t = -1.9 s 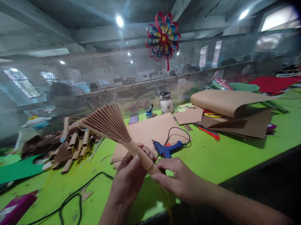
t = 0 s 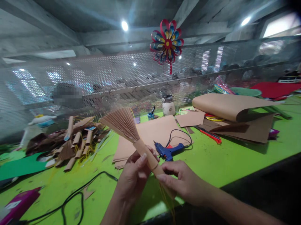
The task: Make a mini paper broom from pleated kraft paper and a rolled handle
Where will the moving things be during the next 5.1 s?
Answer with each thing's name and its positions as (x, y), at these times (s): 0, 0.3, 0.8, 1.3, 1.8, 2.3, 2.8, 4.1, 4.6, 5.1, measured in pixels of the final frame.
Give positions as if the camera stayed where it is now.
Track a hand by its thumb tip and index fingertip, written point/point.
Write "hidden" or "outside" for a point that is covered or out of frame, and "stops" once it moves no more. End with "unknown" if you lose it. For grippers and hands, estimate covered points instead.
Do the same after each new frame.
mini kraft paper broom with yellow string: (139, 145) (141, 145) (173, 125) (195, 120) (232, 105) (179, 112) (145, 137) stops
left hand: (146, 154)/(150, 151) (146, 152)/(149, 146) (147, 148)/(151, 144) (130, 143)/(127, 157) (106, 144)/(110, 141) (148, 145)/(150, 150) (148, 140)/(152, 133) (149, 143)/(150, 138) (147, 142)/(154, 135) (148, 142)/(152, 139)
right hand: (159, 177)/(162, 186) (159, 177)/(160, 185) (179, 143)/(175, 147) (199, 134)/(197, 138) (232, 129)/(225, 134) (190, 140)/(189, 143) (162, 156)/(160, 166) (159, 158)/(157, 167) (161, 160)/(159, 167) (158, 162)/(156, 164)

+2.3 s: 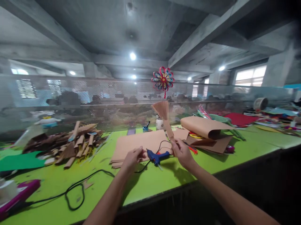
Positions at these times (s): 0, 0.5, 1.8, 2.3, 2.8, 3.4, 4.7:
mini kraft paper broom with yellow string: (167, 124) (144, 137) (144, 141) stops
left hand: (144, 146)/(145, 151) (146, 139)/(149, 136) (145, 143)/(146, 141) (145, 142)/(149, 139) (145, 143)/(147, 143) (146, 144)/(147, 143) (147, 144)/(150, 143)
right hand: (172, 142)/(172, 146) (154, 149)/(152, 157) (152, 153)/(149, 161) (153, 155)/(150, 162) (150, 157)/(149, 161) (150, 161)/(152, 167) (149, 163)/(148, 162)

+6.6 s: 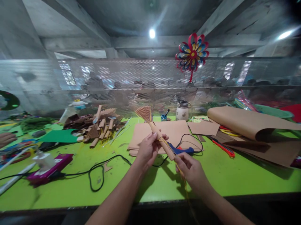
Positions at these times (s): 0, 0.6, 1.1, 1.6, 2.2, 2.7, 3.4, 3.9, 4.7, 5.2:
right hand: (175, 158)/(175, 163) (168, 201)/(165, 207) (176, 153)/(176, 153) (174, 165)/(177, 172) (165, 152)/(168, 154) (171, 149)/(174, 154) (167, 154)/(170, 158) (174, 156)/(178, 160) (172, 156)/(167, 153) (174, 165)/(174, 173)

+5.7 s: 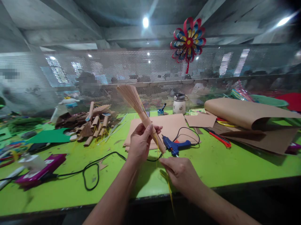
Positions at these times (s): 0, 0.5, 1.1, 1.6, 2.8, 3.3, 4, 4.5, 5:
mini kraft paper broom with yellow string: (146, 120) (147, 121) (147, 122) (147, 123) (152, 125) (154, 128) (151, 125) (152, 126) (153, 127)
left hand: (153, 126)/(153, 125) (154, 127)/(153, 125) (154, 125)/(154, 127) (153, 126)/(152, 125) (152, 128)/(156, 126) (155, 130)/(158, 127) (151, 128)/(157, 123) (157, 129)/(157, 126) (159, 130)/(156, 129)
right hand: (164, 165)/(159, 167) (157, 222)/(161, 187) (196, 200)/(210, 216) (156, 166)/(153, 164) (168, 155)/(166, 164) (168, 154)/(169, 164) (161, 159)/(163, 151) (161, 162)/(158, 158) (159, 161)/(161, 159)

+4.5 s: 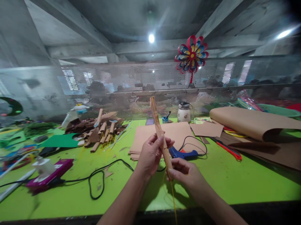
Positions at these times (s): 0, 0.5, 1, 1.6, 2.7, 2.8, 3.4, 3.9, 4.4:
left hand: (164, 136)/(164, 134) (167, 137)/(163, 137) (167, 137)/(168, 135) (169, 137)/(167, 134) (169, 138)/(168, 136) (170, 138)/(169, 137) (170, 139)/(165, 136) (166, 138)/(162, 136) (161, 134)/(164, 135)
right hand: (169, 171)/(166, 167) (167, 171)/(168, 168) (170, 171)/(168, 167) (176, 160)/(175, 165) (174, 163)/(170, 169) (172, 167)/(168, 174) (182, 212)/outside (160, 166)/(163, 167) (161, 164)/(161, 172)

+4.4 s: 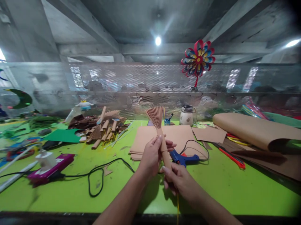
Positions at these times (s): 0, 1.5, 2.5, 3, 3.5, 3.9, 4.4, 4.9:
mini kraft paper broom with yellow string: (160, 136) (166, 133) (142, 139) (143, 141) (143, 143) (149, 139) stops
left hand: (163, 136)/(166, 137) (167, 139)/(170, 139) (145, 141)/(146, 145) unknown
right hand: (161, 166)/(161, 174) (167, 159)/(164, 168) outside (225, 139)/(226, 137) (245, 158)/(244, 153) (236, 147)/(236, 143) (230, 146)/(230, 141) (226, 143)/(227, 139)

